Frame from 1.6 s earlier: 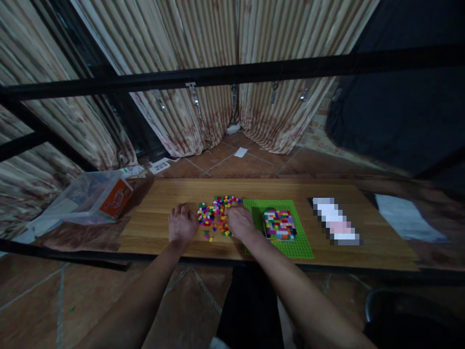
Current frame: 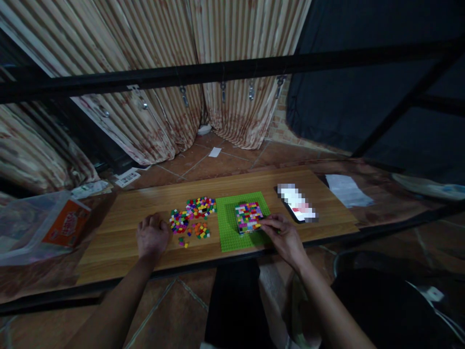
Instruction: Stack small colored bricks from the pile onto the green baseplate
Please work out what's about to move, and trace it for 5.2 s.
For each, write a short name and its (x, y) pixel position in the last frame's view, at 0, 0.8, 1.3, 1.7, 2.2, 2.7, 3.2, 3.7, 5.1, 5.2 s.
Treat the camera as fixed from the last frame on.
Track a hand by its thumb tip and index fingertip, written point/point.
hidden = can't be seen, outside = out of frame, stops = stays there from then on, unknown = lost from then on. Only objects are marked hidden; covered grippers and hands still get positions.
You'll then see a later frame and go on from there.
right hand: (262, 225)/(258, 224) (260, 222)/(264, 214) (259, 221)/(263, 213) (256, 220)/(260, 214) (256, 225)/(264, 215) (238, 227)/(262, 207) (239, 220)/(243, 205) (209, 215)/(204, 216) (214, 219)/(207, 218) (214, 219)/(208, 219)

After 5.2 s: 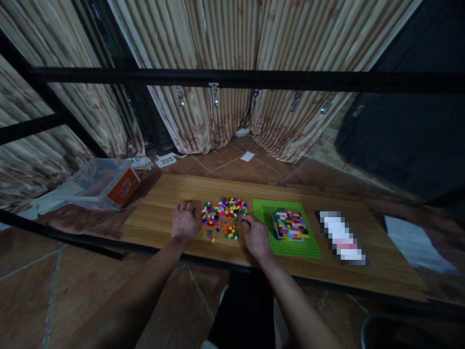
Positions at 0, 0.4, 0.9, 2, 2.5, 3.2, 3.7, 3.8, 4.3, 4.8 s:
right hand: (245, 222)/(239, 220) (245, 220)/(238, 218) (235, 219)/(233, 214) (242, 215)/(236, 215) (235, 220)/(234, 220) (240, 217)/(236, 219) (240, 217)/(233, 213) (241, 218)/(234, 213) (241, 218)/(236, 215) (238, 217)/(231, 213)

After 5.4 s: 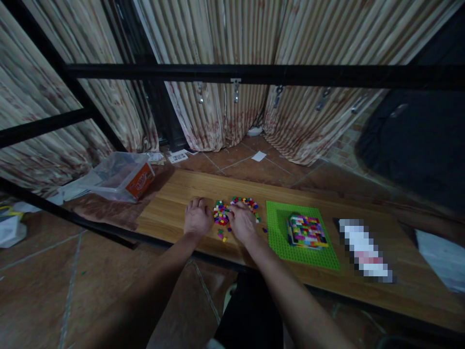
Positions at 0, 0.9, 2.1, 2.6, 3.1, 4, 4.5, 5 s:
green brick: hidden (253, 222) (251, 223) (269, 225) (315, 248) hidden hidden hidden
right hand: (229, 213)/(225, 211) (256, 220)/(256, 219) (255, 228)/(247, 227) (272, 233)/(265, 226) (319, 249)/(317, 246) (320, 242)/(308, 237) (326, 238)/(333, 230) (316, 233)/(321, 226)

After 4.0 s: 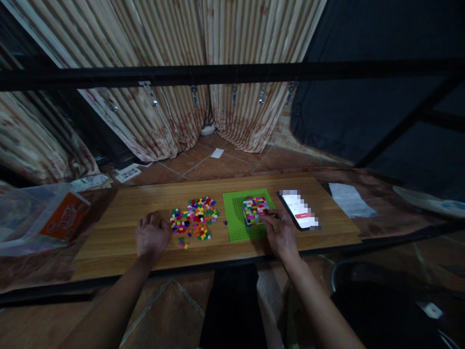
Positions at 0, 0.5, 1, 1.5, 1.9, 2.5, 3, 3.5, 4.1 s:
right hand: (265, 219)/(258, 218) (268, 214)/(274, 205) (262, 212)/(266, 205) (265, 214)/(270, 205) (226, 228)/(220, 225) (215, 227)/(210, 223) (214, 219)/(210, 225) (245, 225)/(241, 225) (255, 217)/(253, 218)

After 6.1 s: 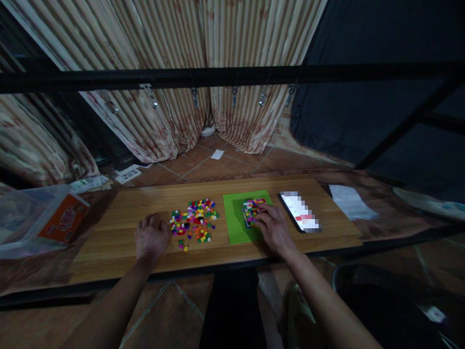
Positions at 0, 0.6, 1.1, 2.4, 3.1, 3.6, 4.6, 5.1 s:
lime green brick: hidden hidden hidden hidden (222, 233) (248, 218) (253, 218) hidden
right hand: (257, 221)/(253, 222) (255, 217)/(255, 218) (256, 217)/(256, 219) (216, 216)/(212, 215) (225, 234)/(220, 232) (252, 224)/(249, 221) (256, 220)/(252, 220) (260, 219)/(253, 216)

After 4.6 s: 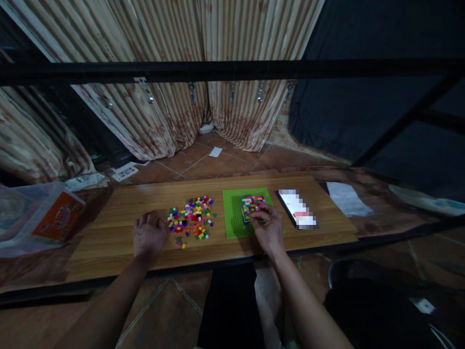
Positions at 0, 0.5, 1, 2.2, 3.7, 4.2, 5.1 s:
right hand: (254, 217)/(250, 218) (257, 217)/(251, 213) (252, 196)/(253, 190) (232, 209)/(239, 214) (234, 209)/(239, 217) (234, 207)/(241, 214) (210, 204)/(207, 203)

